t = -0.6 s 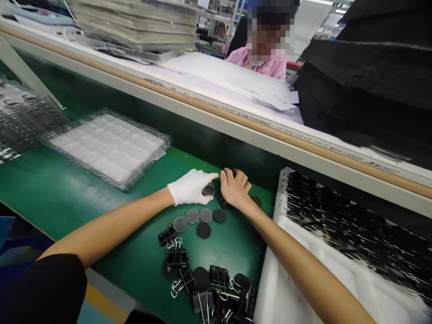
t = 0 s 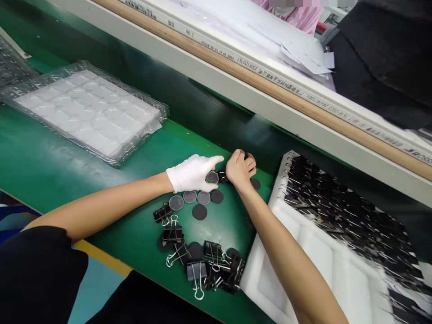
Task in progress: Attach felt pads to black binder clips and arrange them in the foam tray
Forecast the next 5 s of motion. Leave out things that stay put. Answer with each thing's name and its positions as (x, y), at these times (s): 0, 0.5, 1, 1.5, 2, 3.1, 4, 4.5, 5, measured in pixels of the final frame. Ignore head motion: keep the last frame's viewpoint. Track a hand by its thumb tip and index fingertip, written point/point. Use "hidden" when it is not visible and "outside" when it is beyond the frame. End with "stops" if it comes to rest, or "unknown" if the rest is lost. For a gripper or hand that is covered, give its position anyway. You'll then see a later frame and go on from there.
round watch case with felt pad: (212, 177) (213, 177) (213, 177) (209, 176) (205, 175) (214, 173) (222, 176) stops
black binder clip: (223, 176) (223, 177) (223, 176) (214, 171) (203, 166) (206, 169) (213, 173) stops
black binder clip: (173, 234) (173, 234) (173, 234) (173, 234) (233, 173) (225, 178) (230, 179) stops
left hand: (213, 183)/(222, 160) (216, 184)/(223, 160) (217, 184)/(224, 162) (214, 168)/(217, 158) (202, 177)/(217, 163) (210, 181)/(213, 165) (217, 184)/(218, 171) (218, 185)/(222, 172) (218, 184)/(222, 171)
right hand: (239, 151)/(238, 151) (240, 153)/(238, 152) (241, 149)/(238, 149) (181, 233)/(177, 221) (240, 169)/(243, 175) (230, 149)/(227, 149) (236, 154)/(228, 151) (236, 154)/(227, 152) (232, 152)/(227, 153)

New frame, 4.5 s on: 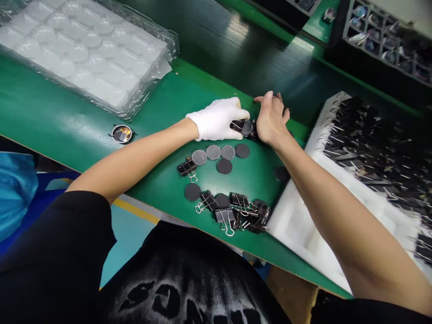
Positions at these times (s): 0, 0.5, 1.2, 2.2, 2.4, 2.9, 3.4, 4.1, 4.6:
round watch case with felt pad: (247, 128) (246, 128) (238, 125) (240, 124) (249, 125) outside outside hidden hidden
black binder clip: (237, 125) (238, 125) (232, 123) (233, 121) (242, 123) outside (419, 255) hidden hidden
black binder clip: (255, 131) (251, 130) (242, 129) (243, 127) (250, 128) outside outside hidden hidden
left hand: (242, 138)/(245, 123) (242, 137)/(246, 122) (233, 110)/(227, 114) (238, 101)/(228, 121) (239, 129)/(232, 123) (243, 120)/(255, 117) (242, 117)/(249, 119) (244, 113)/(240, 119) (135, 140)/(120, 117)
right hand: (266, 97)/(251, 100) (262, 94)/(252, 101) (251, 130)/(246, 125) (246, 130)/(247, 121) (254, 134)/(255, 126) outside outside (336, 198)/(314, 188) (272, 176)/(263, 161)

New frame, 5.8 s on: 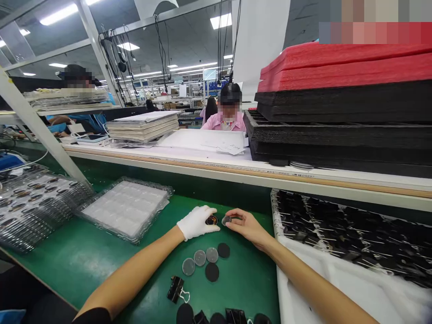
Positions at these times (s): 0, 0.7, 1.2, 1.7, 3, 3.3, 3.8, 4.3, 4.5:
round watch case: (211, 220) (216, 223) (215, 222) (215, 222) (218, 221) (219, 225) stops
round dark felt pad: (226, 221) (229, 224) (227, 224) (226, 223) (222, 222) (219, 224) stops
black binder clip: (201, 319) (201, 319) (201, 319) (201, 319) (201, 319) outside (225, 254) (234, 232) (233, 232)
left hand: (219, 230)/(216, 212) (215, 229)/(222, 211) (217, 227)/(219, 211) (217, 228)/(216, 211) (220, 230)/(219, 218) (221, 232)/(219, 220) (221, 231)/(218, 220) (218, 236)/(219, 213) (218, 232)/(216, 220)
right hand: (225, 224)/(226, 216) (228, 231)/(223, 221) (228, 231)/(223, 220) (226, 229)/(224, 218) (226, 237)/(216, 227) outside/(205, 317) (220, 250)/(214, 253) (245, 232)/(232, 235) (243, 227)/(231, 226)

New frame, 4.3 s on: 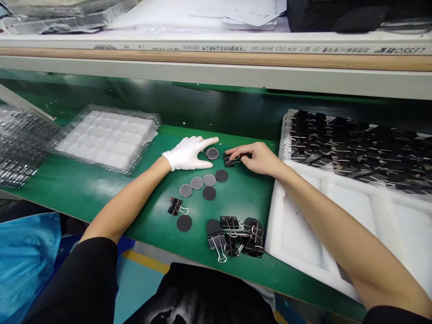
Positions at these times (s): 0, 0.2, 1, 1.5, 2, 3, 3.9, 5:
round watch case: (212, 154) (214, 155) (216, 160) (224, 164) (220, 161) (218, 156) (218, 157) (222, 156)
round dark felt pad: (212, 153) (214, 154) (215, 159) (223, 163) (219, 160) (219, 155) (217, 155) (221, 155)
black binder clip: (230, 159) (230, 160) (234, 164) (236, 162) (230, 157) (210, 153) (210, 156) (215, 155)
black binder clip: (229, 223) (229, 223) (229, 223) (229, 223) (229, 223) (234, 162) (228, 160) (229, 157)
left hand: (212, 165)/(215, 142) (212, 161)/(211, 149) (218, 165)/(212, 154) (226, 170)/(219, 161) (225, 165)/(216, 155) (218, 161)/(215, 149) (217, 164)/(214, 151) (221, 161)/(220, 149)
right hand: (243, 158)/(229, 162) (242, 154)/(228, 153) (229, 129)/(229, 130) (233, 131)/(231, 129) (228, 126)/(228, 125) (234, 167)/(231, 157) (224, 131)/(223, 127) (232, 126)/(230, 125)

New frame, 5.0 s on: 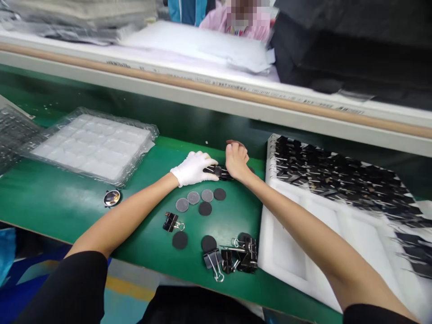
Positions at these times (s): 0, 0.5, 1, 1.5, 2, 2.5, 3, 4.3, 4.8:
round watch case: (217, 171) (213, 170) (209, 171) (225, 166) outside outside outside hidden hidden
round dark felt pad: (217, 170) (213, 169) (210, 171) (226, 165) outside hidden hidden hidden hidden
black binder clip: (211, 169) (207, 169) (204, 170) (218, 163) outside outside (431, 274) hidden hidden
black binder clip: (225, 173) (220, 170) (217, 172) (234, 167) outside outside outside hidden hidden
round watch case: (112, 198) (112, 198) (112, 198) (112, 198) hidden hidden hidden hidden (139, 200)
left hand: (218, 177)/(216, 164) (206, 153)/(200, 169) (205, 155)/(198, 170) (196, 144)/(204, 160) (206, 148)/(204, 159) (205, 150)/(205, 158) (206, 152)/(204, 158) unknown
right hand: (230, 145)/(226, 144) (220, 172)/(219, 170) (217, 174)/(217, 171) (232, 167)/(228, 162) outside outside outside (222, 222)/(222, 214) (218, 230)/(218, 214)

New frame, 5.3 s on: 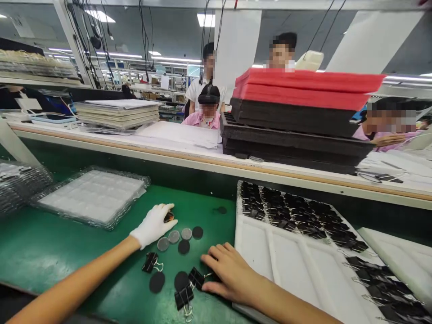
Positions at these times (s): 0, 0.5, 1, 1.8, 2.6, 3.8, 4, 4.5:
round watch case: (169, 216) (186, 211) (185, 210) (189, 210) (185, 210) stops
round dark felt pad: (197, 232) (200, 234) (194, 214) (191, 214) (187, 213) (187, 215) (187, 214) (188, 218)
black binder clip: (196, 278) (196, 278) (196, 278) (197, 274) (205, 214) (197, 217) stops
left hand: (175, 221)/(173, 208) (191, 220)/(192, 198) (192, 221)/(195, 199) (194, 221)/(194, 201) (189, 219)/(192, 206) (189, 219)/(187, 210) (189, 219)/(188, 210) (191, 222)/(187, 213)
right hand: (203, 292)/(203, 266) (198, 242)/(195, 228) (194, 210)/(195, 210) (209, 300)/(199, 275) (199, 216)/(207, 219) (193, 192)/(194, 195) (193, 191)/(194, 193) (198, 196)/(200, 195)

